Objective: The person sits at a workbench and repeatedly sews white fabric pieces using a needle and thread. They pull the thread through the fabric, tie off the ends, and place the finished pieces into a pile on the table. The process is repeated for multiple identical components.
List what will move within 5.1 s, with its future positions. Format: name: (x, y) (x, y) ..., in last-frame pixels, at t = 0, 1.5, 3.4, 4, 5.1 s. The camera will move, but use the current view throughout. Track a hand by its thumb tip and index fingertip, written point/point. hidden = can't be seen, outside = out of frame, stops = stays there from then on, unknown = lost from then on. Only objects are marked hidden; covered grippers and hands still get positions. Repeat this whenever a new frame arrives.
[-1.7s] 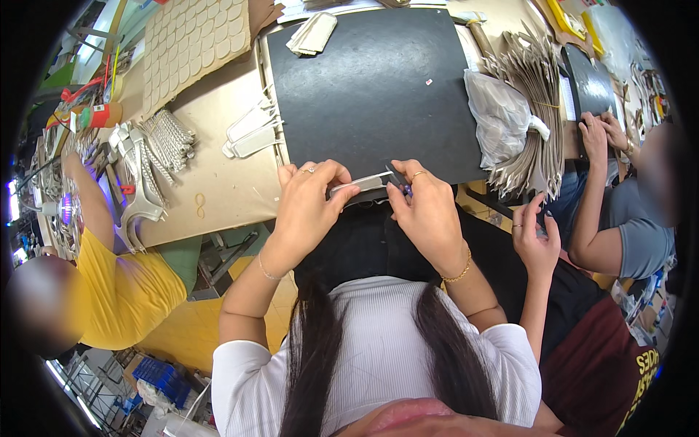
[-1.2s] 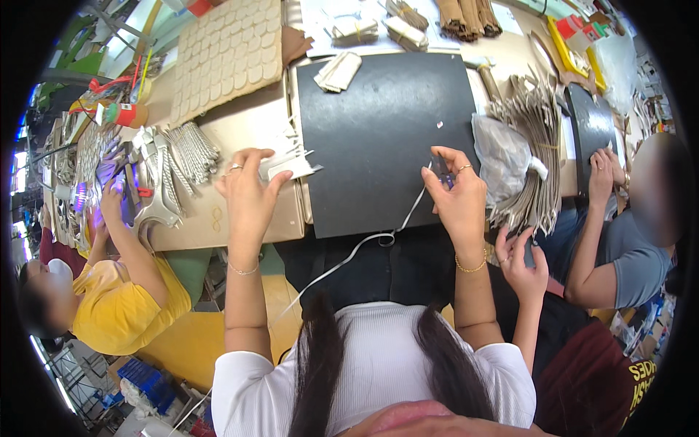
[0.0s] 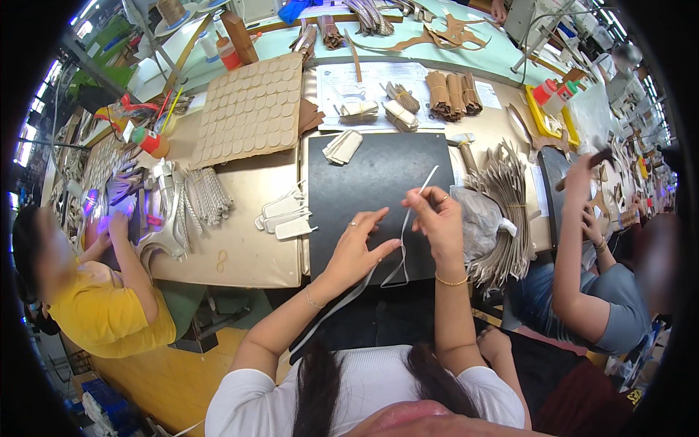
long thin white strip: (377, 273) (419, 270) (386, 290) stops
small dark thread snips: (433, 203) (500, 223) hidden hidden hidden
stack of white fabric tabs: (343, 146) (346, 145) (353, 180) stops
left hand: (394, 244)/(386, 214) (349, 157)/(340, 140) (357, 273)/(363, 254) stops
right hand: (409, 192)/(408, 193) (480, 220)/(473, 221) (379, 249)/(374, 238) (378, 246)/(376, 237) (408, 263)/(392, 246)

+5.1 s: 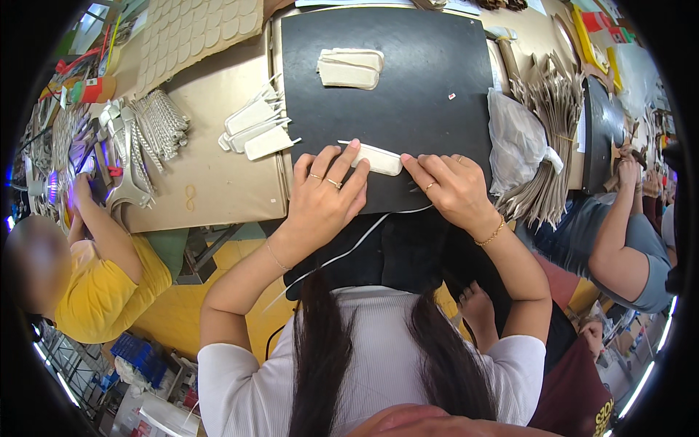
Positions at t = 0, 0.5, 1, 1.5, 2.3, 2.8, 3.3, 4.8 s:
long thin white strip: (393, 213) (392, 209) (395, 205) (396, 206) (395, 206) (397, 207) (403, 203) (373, 207)
small dark thread snips: hidden hidden (424, 152) (412, 162) (409, 168) hidden hidden hidden
left hand: (358, 186)/(363, 163) (369, 177)/(385, 151) (375, 173)/(381, 152) (373, 174)/(373, 153) (372, 173)/(370, 153) (376, 167)/(368, 152) (361, 165)/(370, 147) (365, 172)/(372, 154)
right hand: (424, 178)/(405, 156) (422, 175)/(405, 155) (409, 148)/(404, 129) (405, 157)/(398, 144) (400, 165)/(392, 146) (403, 171)/(395, 155) (412, 155)/(388, 136) (409, 115)/(411, 104)

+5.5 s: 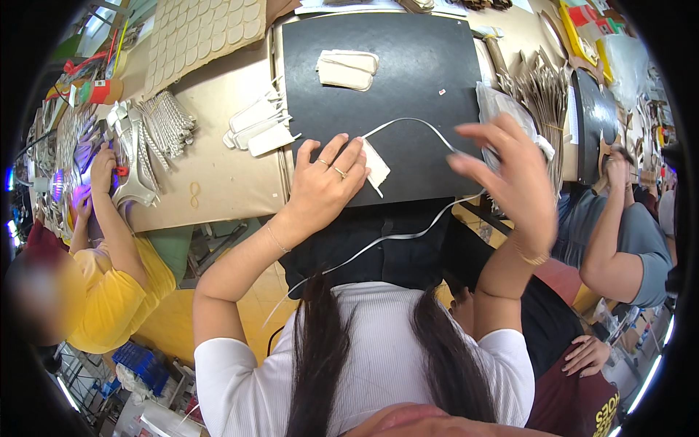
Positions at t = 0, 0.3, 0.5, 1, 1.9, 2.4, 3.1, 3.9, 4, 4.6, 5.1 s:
long thin white strip: (421, 234) (413, 210) (412, 207) (393, 221) (381, 233) (382, 233) (389, 228) (397, 229) (396, 231) (388, 236) (403, 218)
small dark thread snips: hidden hidden hidden hidden (383, 190) (390, 179) (398, 164) (409, 145) (408, 151) (399, 148) (448, 100)
white fabric tab: (374, 164) (373, 164) (375, 164) (375, 164) (369, 161) (358, 143) (355, 144) (346, 139) (347, 144) (355, 162) (258, 120)
left hand: (360, 170)/(361, 157) (361, 169)/(361, 155) (362, 170)/(362, 155) (363, 173)/(364, 157) (359, 166)/(360, 141) (352, 161)/(354, 136) (342, 164)/(370, 144) (353, 142)/(351, 118) (354, 145)/(353, 121) (362, 165)/(364, 143) (265, 124)/(253, 103)
right hand: (452, 170)/(465, 133) (379, 130)/(384, 120) (375, 129)/(385, 124) (392, 164)/(387, 151) (389, 180)/(383, 156) (390, 166)/(381, 147) (388, 176)/(383, 150) (403, 157)/(403, 125) (398, 156)/(399, 126) (389, 145)/(386, 122) (413, 96)/(441, 70)

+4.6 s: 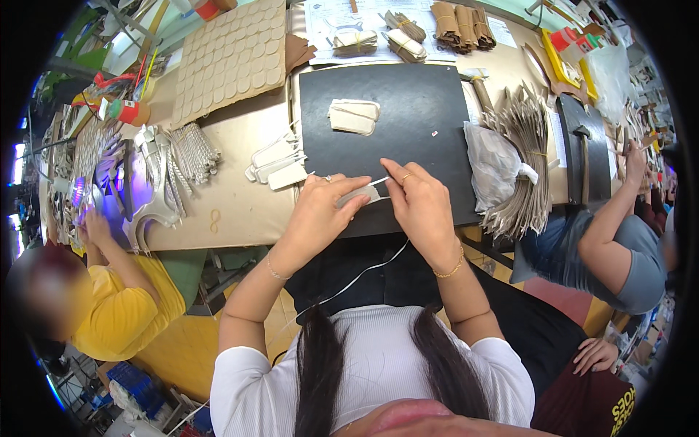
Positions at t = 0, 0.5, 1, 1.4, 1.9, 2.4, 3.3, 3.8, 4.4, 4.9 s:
long thin white strip: (389, 261) (403, 247) (404, 248) (411, 234) (407, 240) (408, 239) (408, 239) (406, 246) stops
small dark thread snips: (398, 184) (439, 140) (426, 172) (444, 166) (415, 188) (369, 179) (359, 175) (377, 177) stops
white fabric tab: (360, 196) (277, 158) (270, 177) stops
white fabric tab: hidden hidden hidden (361, 155) (369, 193) (370, 198) (366, 199) (360, 194) stops
left hand: (366, 199)/(368, 180) (282, 162)/(272, 142) (348, 129)/(350, 115) (356, 156)/(351, 150) (365, 218)/(367, 200) (361, 225)/(364, 205) (357, 226)/(360, 205) (350, 222)/(355, 201) stops
right hand: (389, 181)/(387, 161) (410, 138)/(433, 113) (409, 169)/(420, 169) (420, 159)/(420, 156) (390, 186)/(390, 189) (360, 186)/(367, 182) (357, 185)/(361, 177) (371, 187)/(378, 175) stops

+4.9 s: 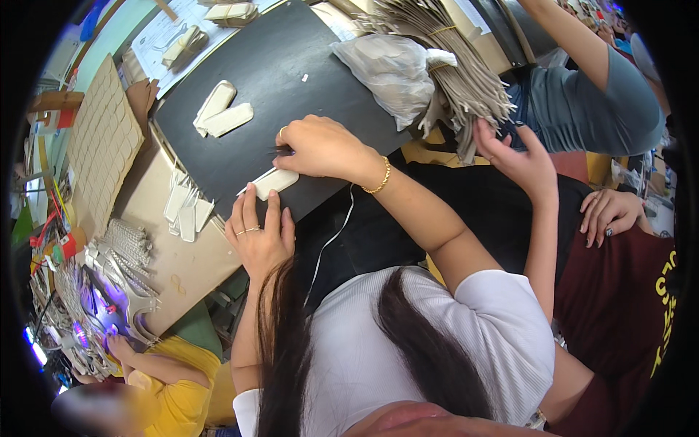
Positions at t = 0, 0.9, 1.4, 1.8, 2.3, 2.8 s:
small dark thread snips: (283, 151) (308, 141) (315, 141) (312, 144) (324, 158) (337, 173)
white fabric tab: (275, 181) (285, 177) (286, 177) (284, 178) (303, 177) (303, 179)
left hand: (282, 211)/(272, 191) (292, 212)/(280, 191) (294, 211)/(282, 191) (291, 197)/(283, 170) (296, 190)/(296, 167) (296, 189)/(299, 160)
right hand: (280, 164)/(284, 149) (293, 156)/(308, 143) (302, 155)/(316, 144) (302, 156)/(314, 146) (307, 152)/(304, 144) (336, 162)/(312, 156)

